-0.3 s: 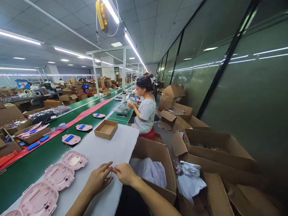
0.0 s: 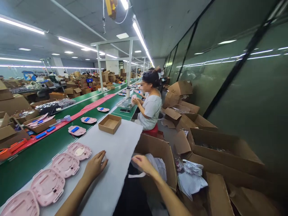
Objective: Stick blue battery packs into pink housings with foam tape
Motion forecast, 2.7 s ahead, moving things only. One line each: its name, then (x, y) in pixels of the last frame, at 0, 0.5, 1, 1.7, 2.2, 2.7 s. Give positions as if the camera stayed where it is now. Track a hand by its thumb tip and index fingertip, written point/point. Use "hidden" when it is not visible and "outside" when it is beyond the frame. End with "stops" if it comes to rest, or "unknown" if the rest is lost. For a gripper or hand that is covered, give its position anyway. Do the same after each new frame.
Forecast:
nearly empty tape roll core: (103, 160) (103, 158) (103, 157) (112, 155) (120, 153) (132, 163)
empty shallow cardboard box: (110, 124) (110, 124) (114, 125) (173, 187) hidden hidden
right hand: (134, 160)/(132, 163) (125, 150)/(124, 147) (117, 133)/(118, 134) (179, 204)/(178, 213) unknown

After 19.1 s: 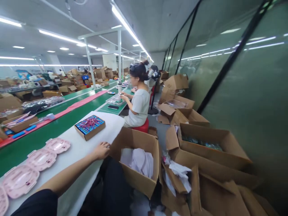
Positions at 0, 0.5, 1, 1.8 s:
white foam tape roll: hidden hidden (125, 154) (112, 158)
white foam tape roll: hidden hidden (126, 157) (111, 162)
left hand: (108, 154)/(109, 153) (108, 154)/(109, 153) (112, 162)/(117, 145) (109, 147)/(112, 147)

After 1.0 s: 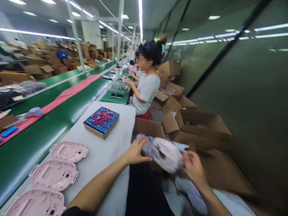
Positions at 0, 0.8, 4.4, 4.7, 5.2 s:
white foam tape roll: (166, 154) (144, 159) (149, 155) (144, 147) (150, 153)
white foam tape roll: (169, 157) (146, 162) (155, 154) (187, 150) outside
clear plastic wrapping: (152, 148) (143, 149) hidden hidden hidden
left hand: (152, 164)/(149, 143) (137, 147)/(140, 146) (152, 156)/(148, 141) (147, 145)/(145, 141) (149, 147)/(145, 145)

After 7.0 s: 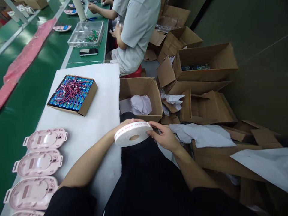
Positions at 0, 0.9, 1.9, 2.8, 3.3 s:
white foam tape roll: (134, 133) (137, 127) (138, 130) (139, 130) (141, 131)
left hand: (139, 118)/(144, 124) (142, 132)/(140, 125) (140, 131)/(140, 131) stops
right hand: (147, 131)/(145, 126) (143, 128)/(141, 129) (144, 129)/(145, 131) stops

